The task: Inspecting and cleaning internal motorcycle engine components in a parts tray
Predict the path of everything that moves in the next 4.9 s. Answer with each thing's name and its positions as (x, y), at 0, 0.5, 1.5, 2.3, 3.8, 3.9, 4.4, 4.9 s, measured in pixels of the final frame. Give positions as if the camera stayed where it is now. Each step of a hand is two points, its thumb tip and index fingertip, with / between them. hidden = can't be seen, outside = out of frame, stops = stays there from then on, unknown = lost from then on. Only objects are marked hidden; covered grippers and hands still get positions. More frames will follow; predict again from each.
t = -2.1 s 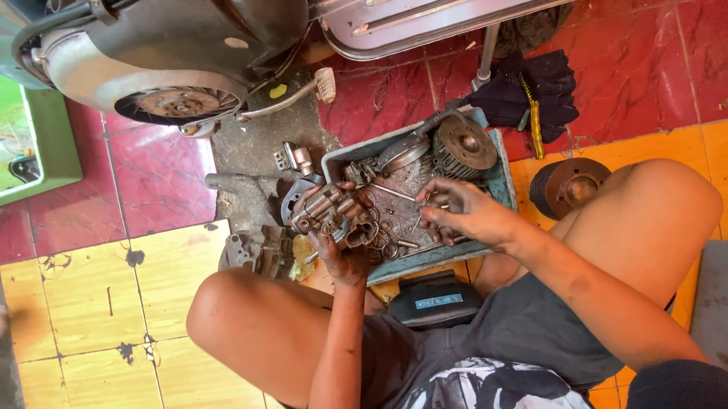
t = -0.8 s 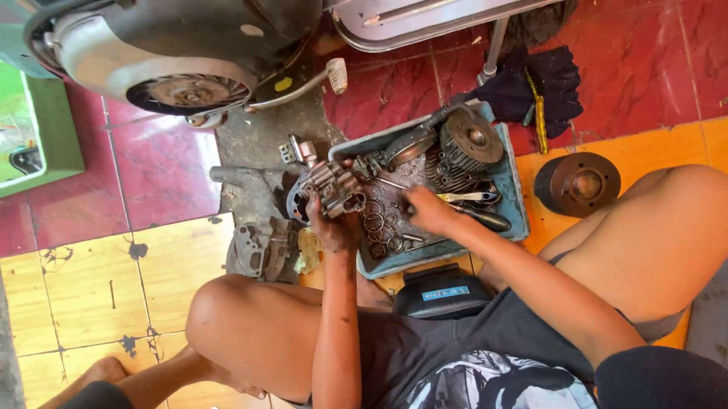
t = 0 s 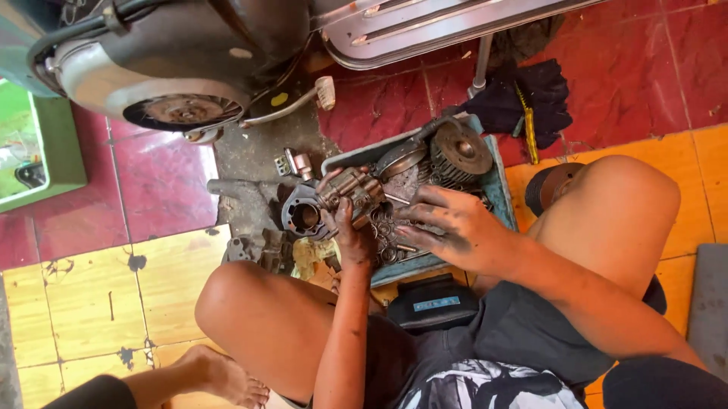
metal carburetor body: (350, 194) (352, 192) (363, 196) (359, 194) (336, 188) stops
small coil spring: hidden (381, 208) (386, 220) (383, 215) (349, 200) (350, 199) (345, 201) (342, 201)
left hand: (357, 197)/(342, 173) (343, 193)/(334, 170) (353, 195)/(351, 184) (342, 200)/(335, 188) (302, 186)/(336, 166) (306, 186)/(338, 166) (305, 186)/(340, 165) (296, 184)/(342, 161)
right hand: (398, 228)/(396, 224) (402, 221)/(394, 217) (389, 220)/(401, 216) (387, 221)/(397, 200) (422, 229)/(423, 227) (423, 223)/(424, 225) (422, 222)/(423, 218) (400, 203)/(400, 206)

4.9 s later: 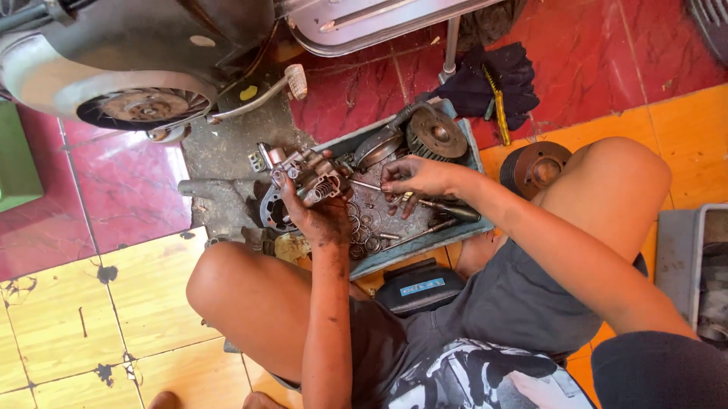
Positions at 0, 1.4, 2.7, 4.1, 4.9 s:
metal carburetor body: (312, 177) (342, 176) (346, 181) (350, 177) (356, 178)
small coil spring: (323, 190) (360, 189) (368, 199) hidden hidden
small metal carburetor cap: (395, 195) (408, 190) (400, 180) (384, 189) (384, 194)
left hand: (275, 175)/(321, 149) (323, 175)/(341, 167) (335, 196)/(328, 189) (346, 170)/(337, 153) (351, 176)/(337, 156)
right hand: (382, 190)/(382, 192) (423, 185)/(398, 188) (410, 166)/(397, 169) (390, 191)/(386, 172) (394, 197)/(390, 179)

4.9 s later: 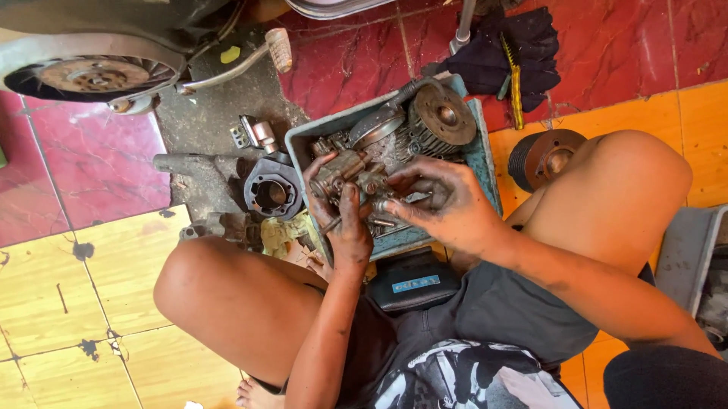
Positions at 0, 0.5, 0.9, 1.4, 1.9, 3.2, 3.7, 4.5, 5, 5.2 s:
metal carburetor body: (348, 181) (362, 161) (365, 164) (361, 169) (364, 168) (369, 170) (371, 172) (370, 168) (371, 169) (364, 165)
small metal carburetor cap: (381, 201) (396, 171) (398, 173) (392, 187) (400, 185) (398, 178) (403, 179) (401, 177) (401, 187) (395, 183)
left hand: (343, 181)/(327, 152) (386, 180)/(355, 150) (380, 181)/(351, 152) (370, 180)/(336, 150) (376, 181)/(349, 152) (384, 181)/(358, 181) (391, 176)/(361, 172) (396, 167)/(353, 168) (393, 171)/(354, 169) (382, 175)/(342, 173)
right hand: (393, 205)/(388, 183) (398, 178)/(399, 158) (404, 182)/(400, 160) (403, 203)/(390, 162) (403, 206)/(398, 173) (397, 193)/(400, 174) (404, 194)/(410, 180) (397, 188)/(407, 173) (392, 205)/(408, 193) (394, 197)/(403, 184)

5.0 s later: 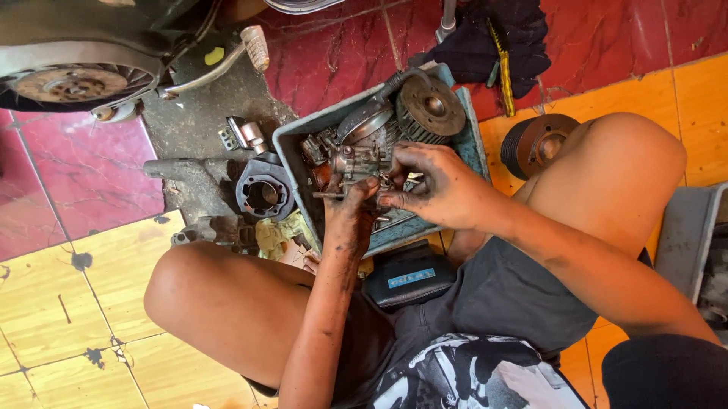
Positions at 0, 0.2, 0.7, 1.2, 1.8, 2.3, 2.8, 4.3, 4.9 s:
metal carburetor body: (358, 166) (351, 162) (355, 176) (343, 223) (341, 244) (323, 187) (275, 168) (317, 168) (321, 165)
small metal carburetor cap: (386, 183) (379, 179) (382, 206) (386, 238) (388, 285) (359, 214) hidden (335, 190) (344, 180)
left hand: (378, 167)/(342, 166) (368, 172)/(331, 170) (393, 199)/(358, 158) (373, 236)/(326, 172) (364, 286)/(328, 195) (354, 213)/(318, 158) (242, 186)/(274, 132) (328, 184)/(319, 175) (337, 169)/(328, 166)
right hand: (377, 202)/(394, 189) (379, 194)/(387, 180) (396, 222)/(415, 172) (405, 271)/(401, 248) (400, 344)/(410, 283) (361, 221)/(352, 203) (383, 151)/(377, 116) (335, 202)/(319, 181) (351, 182)/(330, 168)

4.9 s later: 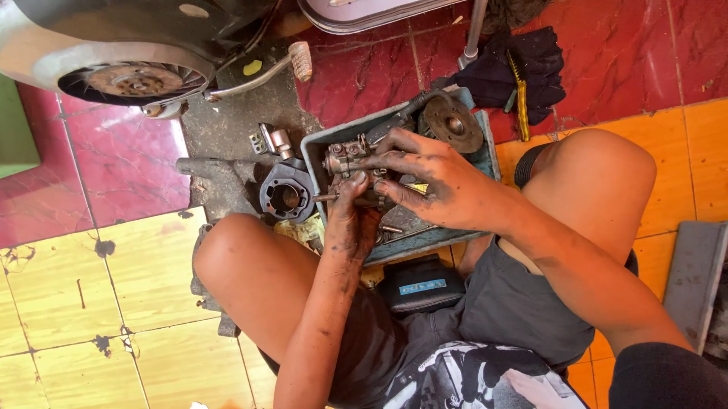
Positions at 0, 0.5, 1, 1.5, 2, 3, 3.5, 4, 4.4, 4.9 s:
metal carburetor body: (351, 168) (356, 166) (361, 164) (357, 164) (346, 189) (352, 219) (350, 221) (347, 203) (346, 193) (340, 186)
small metal carburetor cap: (379, 177) (380, 175) (392, 176) (383, 181) (378, 212) (391, 256) (398, 250) (392, 226) (386, 220) (366, 218)
left hand: (366, 173)/(357, 170) (370, 180)/(359, 178) (376, 181)/(361, 177) (368, 174)/(348, 162) (368, 209)/(333, 150) (390, 265)/(332, 180) (392, 269)/(358, 188) (374, 229)/(333, 163) (372, 229)/(326, 152) (365, 201)/(324, 177)
right hand: (385, 180)/(367, 166) (380, 178)/(363, 159) (383, 186)/(373, 166) (383, 201)/(374, 167) (398, 201)/(383, 178) (417, 251)/(375, 177) (413, 244)/(379, 181) (400, 217)/(375, 174) (400, 210)/(378, 169) (378, 207)/(369, 167)

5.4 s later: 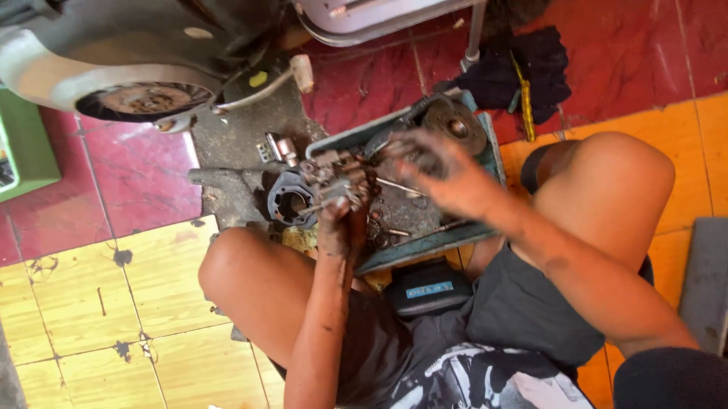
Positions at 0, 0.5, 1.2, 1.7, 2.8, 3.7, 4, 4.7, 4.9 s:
metal carburetor body: (339, 182) (300, 186) (274, 176) (274, 188) (278, 167) (272, 174) (271, 172) (268, 176) (271, 171)
small metal carburetor cap: (357, 195) hidden hidden hidden (305, 174) (300, 181) (299, 180) (298, 181) (302, 175)
long screwdriver with thick black handle: (419, 194) (419, 194) (419, 194) (419, 194) (419, 194) (419, 194) (424, 197) (446, 196) (457, 223)
short thin screwdriver with dark handle: (427, 234) (427, 234) (427, 234) (429, 242) (389, 250) (404, 224) (411, 224) stops
left hand: (341, 200)/(335, 159) (296, 198)/(301, 175) (267, 192)/(277, 161) (286, 192)/(265, 169) (292, 185)/(258, 169) (286, 176)/(245, 161) (280, 189)/(259, 166) (287, 188)/(255, 156) (290, 181)/(264, 163)
right hand: (383, 172)/(394, 140) (436, 219)/(437, 215) (456, 208)/(458, 212) (448, 227)/(451, 231) (476, 252)/(441, 223) (432, 232)/(427, 219) (448, 213)/(446, 205) (510, 218)/(498, 187) (536, 246)/(517, 212)

